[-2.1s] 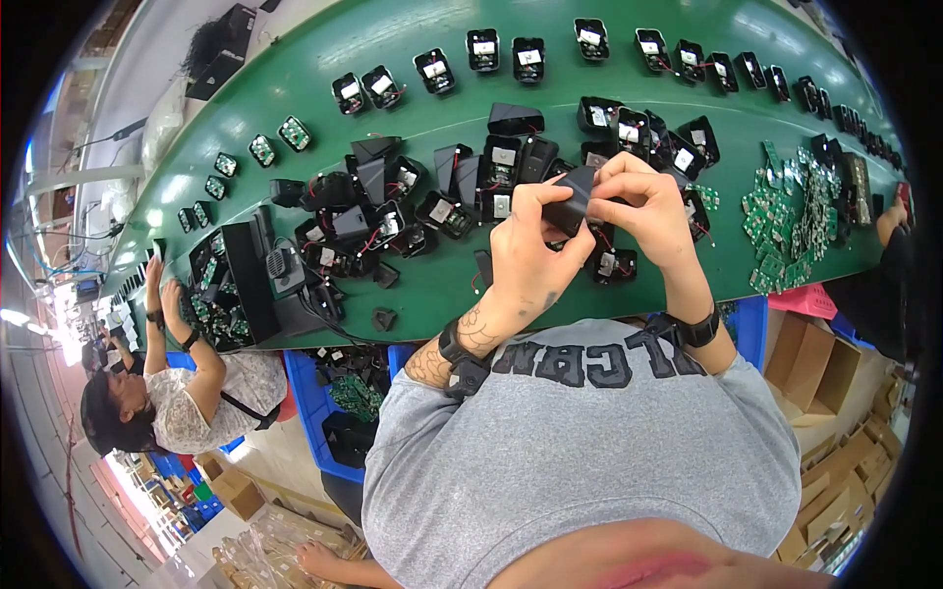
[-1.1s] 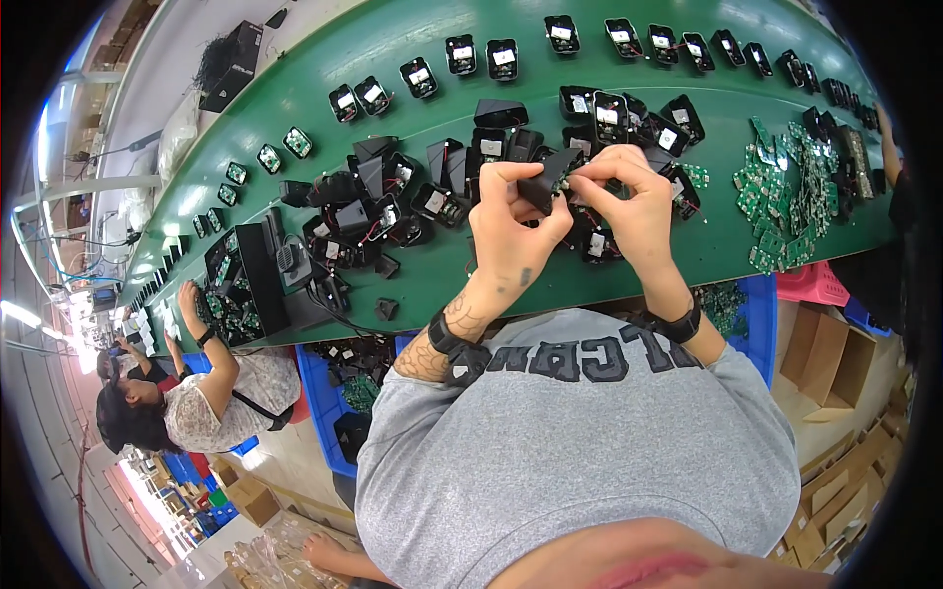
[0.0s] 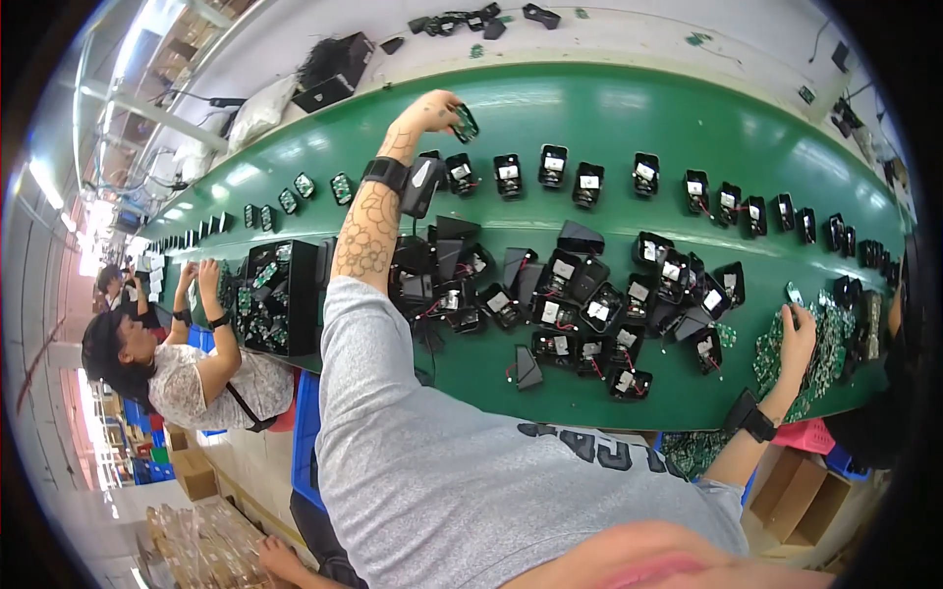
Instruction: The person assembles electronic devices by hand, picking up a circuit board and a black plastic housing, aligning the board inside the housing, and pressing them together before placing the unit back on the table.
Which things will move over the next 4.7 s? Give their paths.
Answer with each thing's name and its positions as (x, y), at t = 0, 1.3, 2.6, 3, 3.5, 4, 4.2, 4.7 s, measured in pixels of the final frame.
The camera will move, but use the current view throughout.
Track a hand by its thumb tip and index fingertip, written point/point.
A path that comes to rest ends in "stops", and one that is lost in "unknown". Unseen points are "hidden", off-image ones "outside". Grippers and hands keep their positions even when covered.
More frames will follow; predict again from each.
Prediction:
black housing with circuit board: (463, 122) (437, 122) stops
black plastic housing: (432, 166) (484, 307) (612, 372) (610, 371) (608, 363) (602, 373) (588, 344) (593, 362)
green circuit board: (794, 297) (725, 373) (635, 400) (628, 405) (620, 427) (635, 415) (695, 403) (633, 384)
left hand: (453, 121)/(457, 106) (463, 302)/(494, 260) (606, 390)/(613, 344) (605, 395)/(611, 345) (599, 384)/(606, 335) (594, 396)/(608, 353) (582, 361)/(589, 322) (585, 382)/(594, 332)
right hand: (787, 307)/(795, 301) (729, 381)/(740, 368) (625, 428)/(641, 393) (615, 441)/(641, 387) (605, 472)/(618, 399) (624, 442)/(635, 380) (654, 439)/(696, 364) (625, 422)/(655, 352)

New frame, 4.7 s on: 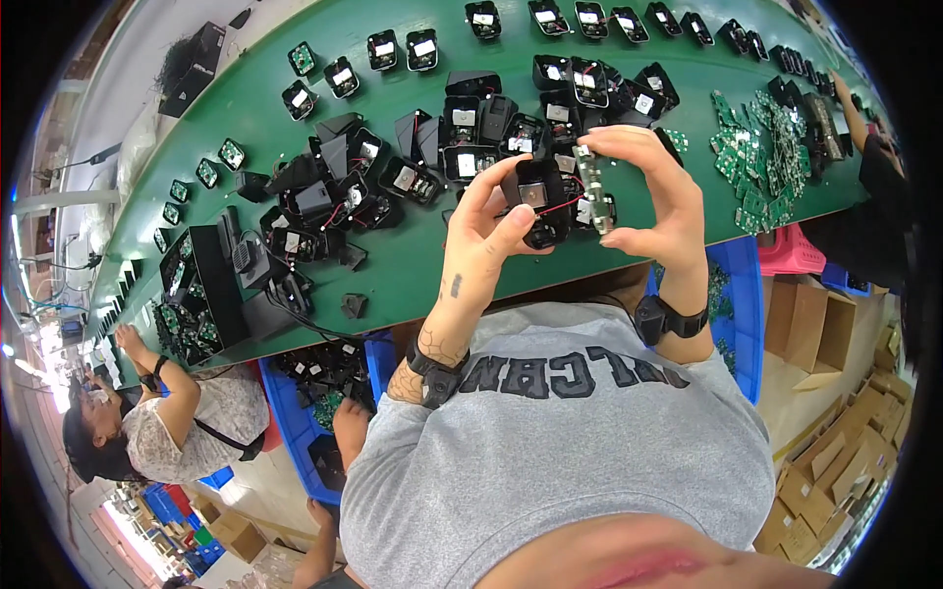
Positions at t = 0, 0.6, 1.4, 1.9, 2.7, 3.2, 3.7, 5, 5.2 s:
black plastic housing: (538, 200) (545, 201) (562, 211) (561, 216) (567, 223) (508, 200) (509, 190) (527, 227) (532, 233)
green circuit board: (594, 188) (592, 197) (565, 212) (561, 219) (567, 219) (514, 195) (508, 184) hidden hidden
left hand: (533, 208)/(522, 157) (542, 208)/(528, 156) (548, 212)/(537, 158) (564, 237)/(551, 162) (551, 254)/(557, 199) (516, 245)/(492, 186) (511, 223)/(505, 175) (546, 244)/(515, 216) (550, 250)/(521, 220)
right hand: (605, 239)/(604, 143) (599, 247)/(598, 162) (577, 254)/(564, 205) (586, 240)/(575, 170) (568, 221)/(576, 165) (555, 224)/(539, 214) (554, 215)/(540, 208) (561, 241)/(566, 231) (564, 246)/(568, 235)

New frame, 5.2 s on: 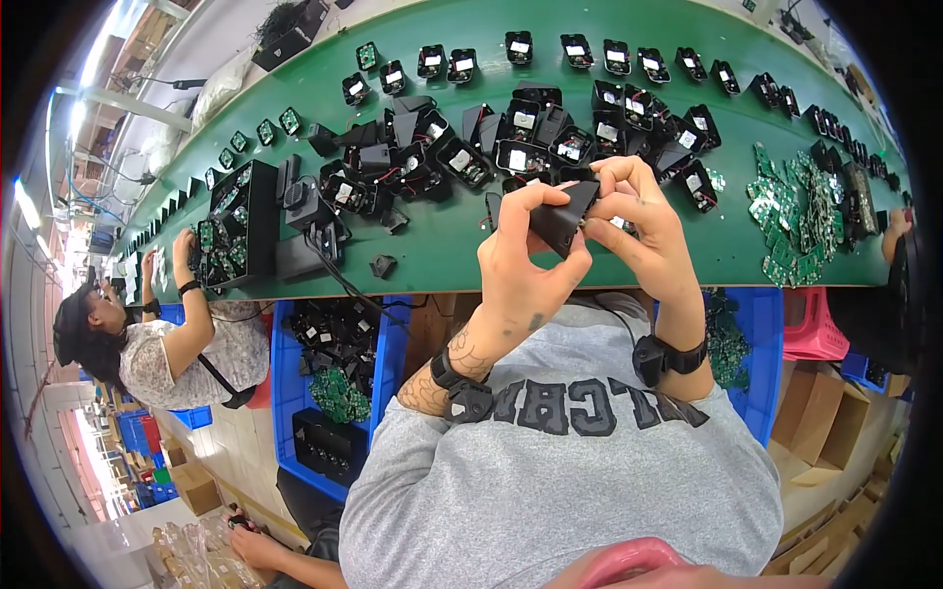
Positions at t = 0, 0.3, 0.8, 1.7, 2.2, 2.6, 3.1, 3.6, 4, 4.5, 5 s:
black plastic housing: (563, 218) (578, 217) (557, 165) (563, 148) (556, 116) (558, 17) (440, 13) (425, 17) stops
green circuit board: hidden hidden hidden (576, 146) (561, 116) (559, 15) (441, 13) (425, 16) stops
black plastic housing: (392, 78) (392, 78) (392, 78) (392, 78) (392, 78) (392, 78) (392, 78) (392, 78) (373, 81) hidden hidden
black plastic housing: (430, 62) (430, 62) (430, 62) (430, 62) (430, 62) (430, 62) (430, 62) (430, 62) (430, 62) (466, 43) hidden
black plastic housing: (519, 49) (519, 49) (519, 49) (519, 49) (519, 49) (519, 49) (519, 49) (519, 49) (519, 49) (491, 47) hidden
black plastic housing: (616, 57) (616, 57) (616, 57) (616, 57) (616, 57) (616, 57) (616, 57) (616, 57) (616, 57) (569, 51) hidden
black plastic housing: (653, 65) (653, 65) (653, 65) (653, 65) (653, 65) (653, 65) (653, 65) (653, 65) (653, 65) (599, 63) hidden
black plastic housing: (691, 65) (691, 65) (691, 65) (691, 65) (691, 65) (691, 65) (691, 65) (691, 65) (667, 63) hidden hidden
left hand: (577, 233)/(554, 193) (586, 239)/(572, 196) (575, 199)/(553, 161) (572, 167)/(565, 140) (556, 153)/(537, 126) (546, 67)/(545, 71) (444, 39)/(438, 32) (340, 93)/(324, 89) (389, 68)/(374, 77) (484, 59)/(448, 48) (517, 35)/(491, 26)
right hand: (590, 233)/(596, 224) (600, 235)/(605, 222) (585, 195)/(588, 180) (596, 181)/(603, 174) (574, 163)/(576, 151) (591, 165)/(579, 107) (681, 227)/(675, 211) (680, 139)/(673, 111) (637, 46)/(668, 32) (565, 48)/(608, 46) (519, 33)/(549, 30)

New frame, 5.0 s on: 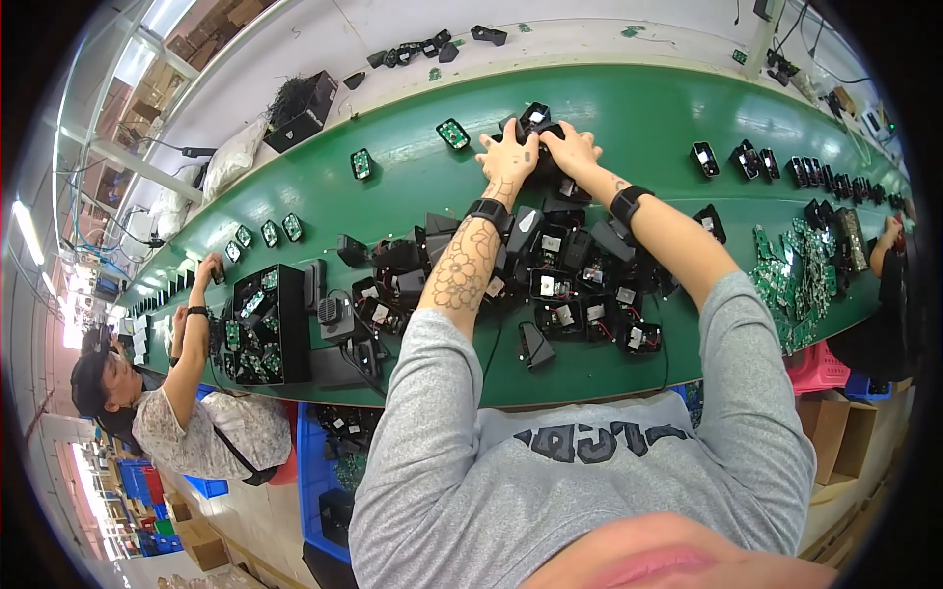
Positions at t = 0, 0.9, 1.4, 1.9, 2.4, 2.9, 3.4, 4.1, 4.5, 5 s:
left hand: (535, 137)/(507, 123) (571, 136)/(563, 110) (580, 267)/(594, 212) (555, 229)/(537, 180) (546, 115)/(535, 97) (527, 139)/(514, 127) (489, 341)/(474, 316) (497, 325)/(448, 296) (471, 388)/(408, 356) (412, 413)/(383, 393)
right hand: (535, 134)/(561, 124) (571, 114)/(571, 112) (591, 235)/(601, 207) (619, 260)/(618, 226) (780, 307)/(767, 291) (773, 319)/(759, 306) (752, 303)/(738, 292) (722, 279)/(706, 269) (760, 292)/(746, 274) (808, 334)/(804, 306)

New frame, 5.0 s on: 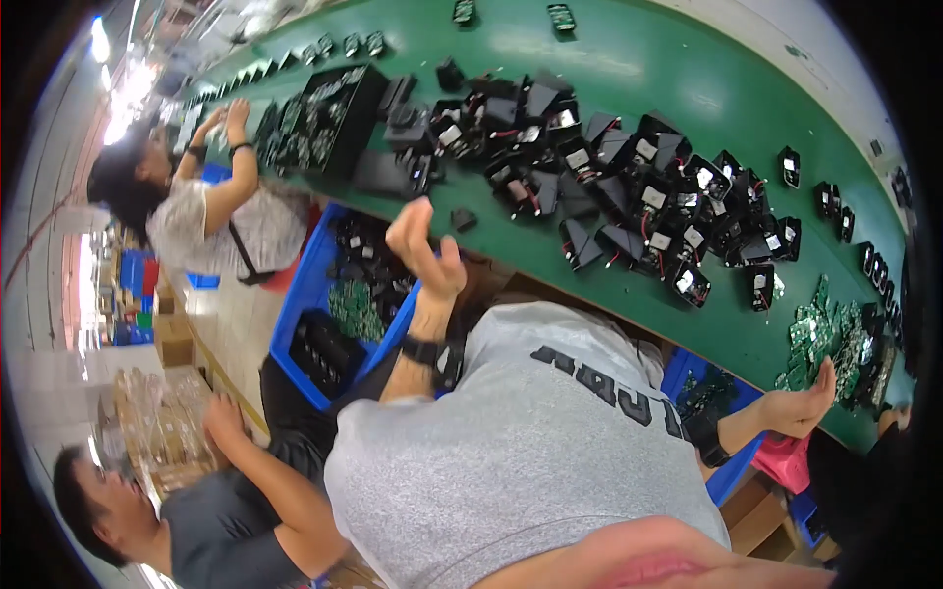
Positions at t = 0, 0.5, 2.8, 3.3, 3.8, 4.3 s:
black plastic housing: (790, 166) (790, 166) (668, 224) (667, 229) (669, 230) (670, 240)
green circuit board: hidden hidden (743, 239) (733, 247) (731, 251) (729, 222)
left hand: (433, 241)/(413, 210) (675, 223)/(698, 195) (704, 195)/(701, 169) (697, 201)/(699, 170) (698, 204)/(699, 174) (704, 248)/(719, 177)
right hand: (826, 386)/(833, 359) (796, 198)/(800, 148) (720, 272)/(764, 224) (713, 287)/(751, 232) (712, 292)/(750, 231) (723, 228)/(745, 200)

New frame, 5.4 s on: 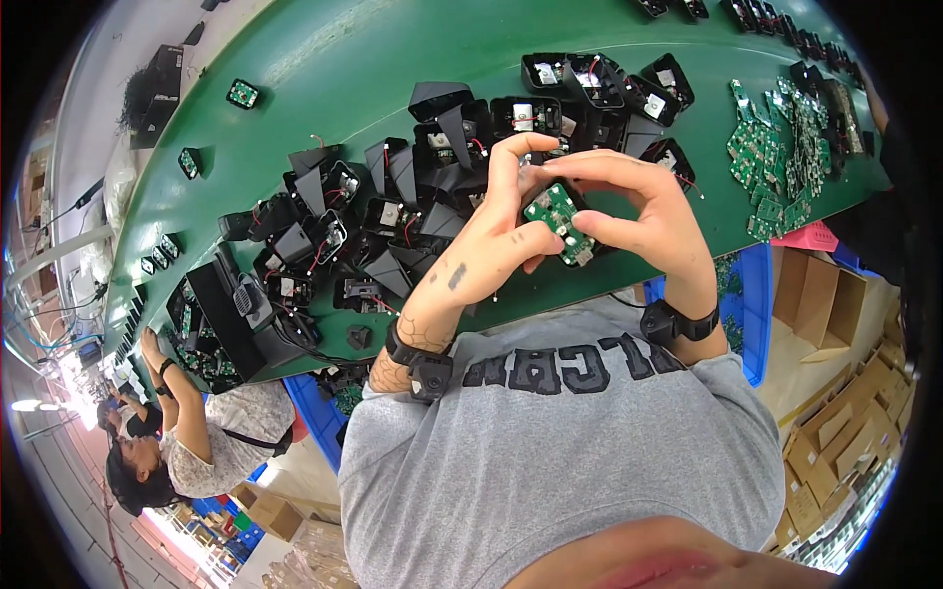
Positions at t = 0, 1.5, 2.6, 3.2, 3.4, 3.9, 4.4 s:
black plastic housing: (557, 218) (567, 196) (540, 189) (555, 215) (545, 201) (515, 165) (478, 12)
green circuit board: (560, 224) (569, 191) (565, 192) (555, 212) (551, 200) (526, 167) (480, 11)
left hand: (558, 232)/(545, 138) (570, 211)/(562, 155) (553, 210)/(524, 158) (535, 209)/(537, 180) (542, 210)/(530, 174) (531, 184)/(482, 137) (469, 5)/outside
right hand: (584, 217)/(553, 173) (597, 185)/(594, 183) (584, 203)/(593, 193) (601, 240)/(591, 229) (587, 214)/(586, 208) (558, 209)/(551, 181) (702, 83)/(705, 69)

